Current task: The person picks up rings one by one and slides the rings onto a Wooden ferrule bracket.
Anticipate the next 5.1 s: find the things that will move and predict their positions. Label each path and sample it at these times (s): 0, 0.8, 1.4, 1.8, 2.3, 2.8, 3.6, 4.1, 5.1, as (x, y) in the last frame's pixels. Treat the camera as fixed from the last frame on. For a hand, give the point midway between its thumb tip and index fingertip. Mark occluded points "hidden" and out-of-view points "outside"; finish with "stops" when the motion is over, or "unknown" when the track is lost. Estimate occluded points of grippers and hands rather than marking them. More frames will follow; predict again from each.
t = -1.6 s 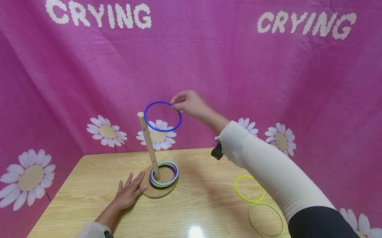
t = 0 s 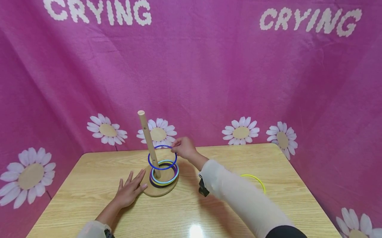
blue plastic ring: (162, 157) (164, 171) stops
yellow plastic ring: (251, 188) (251, 188) (251, 188) (251, 188) (251, 188) (251, 188) (251, 188) (251, 188) (239, 186)
right hand: (175, 149) (178, 160) (178, 161) (179, 161) (188, 160) (202, 162) (230, 167) (238, 174) (240, 173)

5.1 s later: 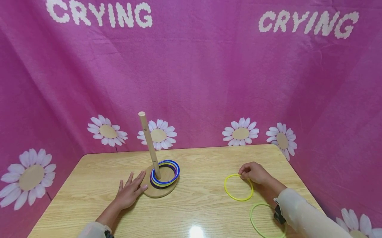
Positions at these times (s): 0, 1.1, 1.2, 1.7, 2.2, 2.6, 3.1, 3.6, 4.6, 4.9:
yellow plastic ring: (239, 187) (230, 175) (228, 171) (213, 155) (192, 136) (176, 121) (151, 115) (152, 133) (164, 168) (165, 171)
right hand: (240, 174) (235, 163) (232, 160) (219, 147) (201, 129) (186, 116) (165, 109) (165, 126) (177, 158) (178, 160)

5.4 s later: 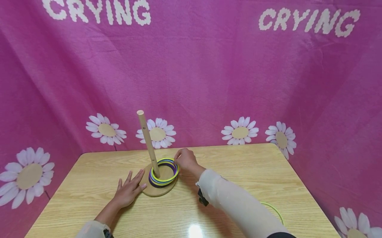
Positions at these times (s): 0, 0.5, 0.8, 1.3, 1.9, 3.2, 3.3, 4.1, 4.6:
light green plastic ring: (266, 219) (266, 219) (266, 219) (266, 219) (266, 219) (266, 219) (266, 219) (238, 209) (235, 203)
right hand: (178, 160) (178, 159) (182, 159) (190, 160) (204, 167) (247, 200) (248, 201) (241, 192) (239, 189)

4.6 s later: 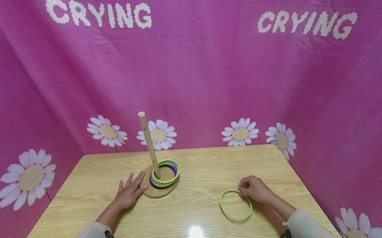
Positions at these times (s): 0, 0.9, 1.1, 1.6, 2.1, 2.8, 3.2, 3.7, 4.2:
light green plastic ring: (236, 204) (211, 167) (204, 158) (185, 136) (166, 118) (155, 129) (160, 146) (163, 162) (165, 169)
right hand: (239, 190) (218, 157) (211, 149) (195, 128) (179, 110) (169, 120) (173, 137) (177, 153) (180, 160)

